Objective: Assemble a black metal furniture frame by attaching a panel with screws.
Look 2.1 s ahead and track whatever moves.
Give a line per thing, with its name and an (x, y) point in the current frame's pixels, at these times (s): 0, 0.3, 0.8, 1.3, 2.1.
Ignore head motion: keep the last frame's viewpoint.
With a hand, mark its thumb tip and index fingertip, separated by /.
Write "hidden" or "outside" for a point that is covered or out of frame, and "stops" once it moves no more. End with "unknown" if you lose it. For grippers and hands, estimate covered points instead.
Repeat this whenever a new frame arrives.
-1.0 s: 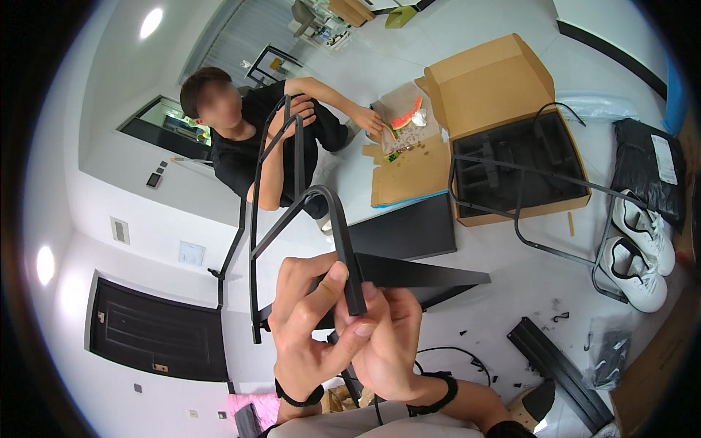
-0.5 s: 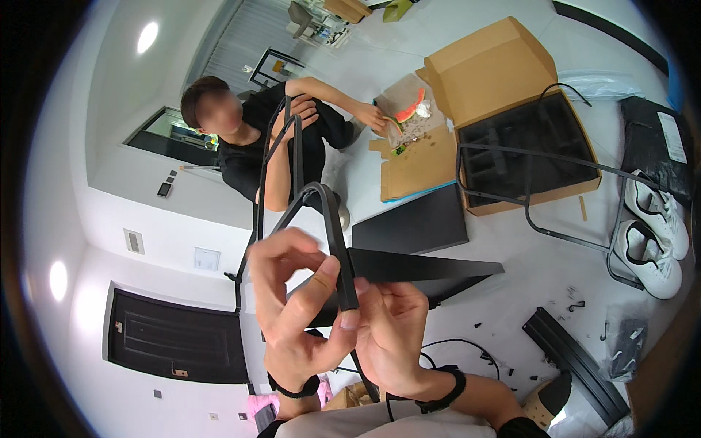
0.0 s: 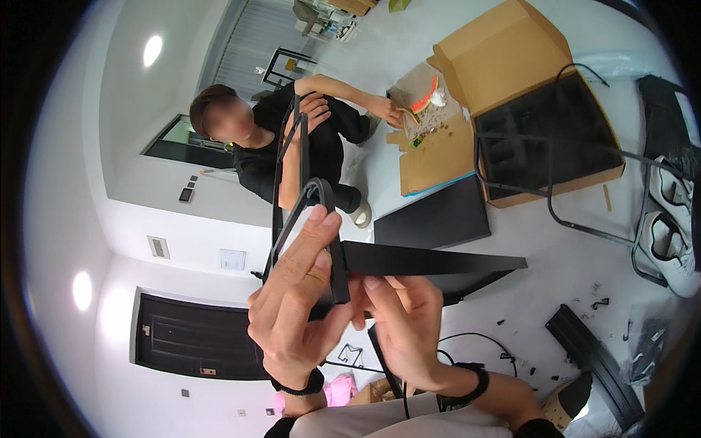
black metal tube frame: (303, 192) (318, 189) stops
left hand: (342, 266)/(331, 263) (317, 239)/(312, 247) (309, 228)/(306, 248) (318, 258)/(313, 236) (330, 278)/(313, 239)
right hand: (376, 277)/(360, 267) (386, 272)/(387, 238) (386, 235)/(375, 209) (341, 234)/(350, 203) (339, 251)/(351, 224)

